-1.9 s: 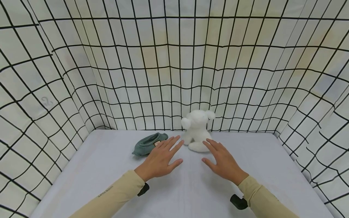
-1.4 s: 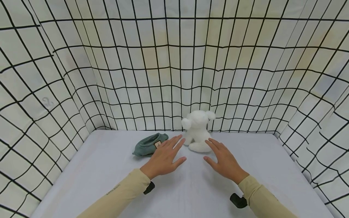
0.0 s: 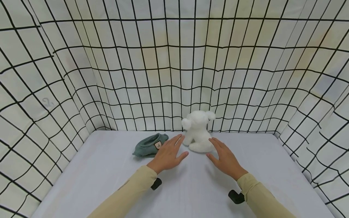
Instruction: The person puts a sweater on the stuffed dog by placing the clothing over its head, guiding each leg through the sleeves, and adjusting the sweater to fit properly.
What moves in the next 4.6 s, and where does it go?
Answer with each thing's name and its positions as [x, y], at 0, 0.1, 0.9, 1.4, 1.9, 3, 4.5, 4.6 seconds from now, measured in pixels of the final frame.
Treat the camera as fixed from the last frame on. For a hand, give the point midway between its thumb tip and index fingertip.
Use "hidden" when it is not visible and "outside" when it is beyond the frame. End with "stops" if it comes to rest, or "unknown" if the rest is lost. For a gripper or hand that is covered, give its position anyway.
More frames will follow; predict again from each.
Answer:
left hand: [179, 144] [180, 143] [183, 142] [181, 141] [181, 140] [184, 136] stops

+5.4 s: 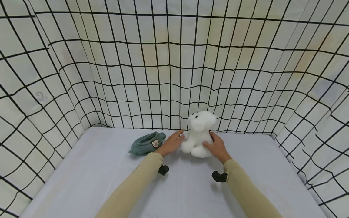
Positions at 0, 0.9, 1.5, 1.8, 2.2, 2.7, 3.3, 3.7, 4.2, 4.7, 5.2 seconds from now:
white stuffed dog: [199, 133] [198, 132] [197, 128] [196, 126] [196, 124] [196, 124] [194, 129] [195, 132] [193, 133] stops
left hand: [178, 132] [179, 131] [180, 131] [180, 131] [180, 131] [180, 133] [180, 137] [180, 139] stops
right hand: [198, 138] [194, 138] [196, 135] [197, 135] [197, 132] [196, 134] [194, 138] [193, 140] stops

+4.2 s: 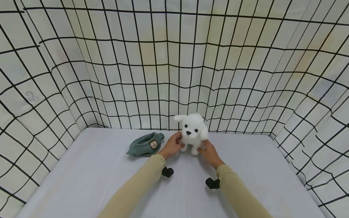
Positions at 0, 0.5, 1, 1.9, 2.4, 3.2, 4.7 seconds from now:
left hand: [179, 139] [179, 139] [177, 140] [177, 145] [176, 147] [169, 149] [144, 144]
right hand: [192, 142] [191, 143] [193, 144] [193, 148] [192, 150] [187, 153] [168, 151]

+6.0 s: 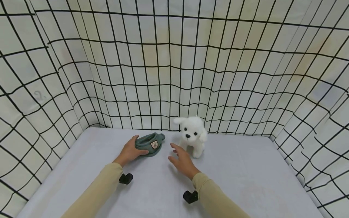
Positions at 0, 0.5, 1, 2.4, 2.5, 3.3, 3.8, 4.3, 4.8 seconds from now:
green dog sweater: [149, 144] [154, 145] [161, 151] [164, 162] [164, 162] [169, 161] [174, 162] [178, 159] [180, 157]
left hand: [137, 142] [140, 146] [147, 152] [152, 158] [152, 157] [155, 154] [159, 154] [162, 152] [164, 150]
right hand: [163, 150] [162, 147] [161, 146] [164, 154] [165, 154] [172, 155] [177, 157] [180, 156] [183, 154]

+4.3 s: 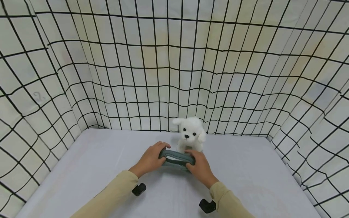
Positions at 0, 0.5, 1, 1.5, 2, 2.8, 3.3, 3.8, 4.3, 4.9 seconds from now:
green dog sweater: [177, 159] [179, 158] [184, 152] [186, 147] [184, 146] [186, 141] [189, 139] [189, 140] [189, 142] [190, 146]
left hand: [161, 152] [163, 150] [168, 145] [175, 141] [172, 137] [173, 133] [175, 129] stops
right hand: [179, 156] [182, 154] [183, 147] [186, 143] [186, 140] [189, 138] [191, 129] [191, 129] [193, 127] [194, 133]

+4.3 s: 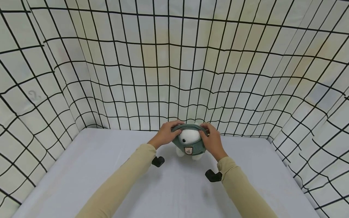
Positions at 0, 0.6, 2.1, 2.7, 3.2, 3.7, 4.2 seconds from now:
left hand: [177, 127] [177, 128] [178, 131] [177, 135] [179, 137] [179, 136] [174, 131]
right hand: [193, 128] [194, 134] [191, 134] [191, 136] [192, 136] [194, 137] [200, 135]

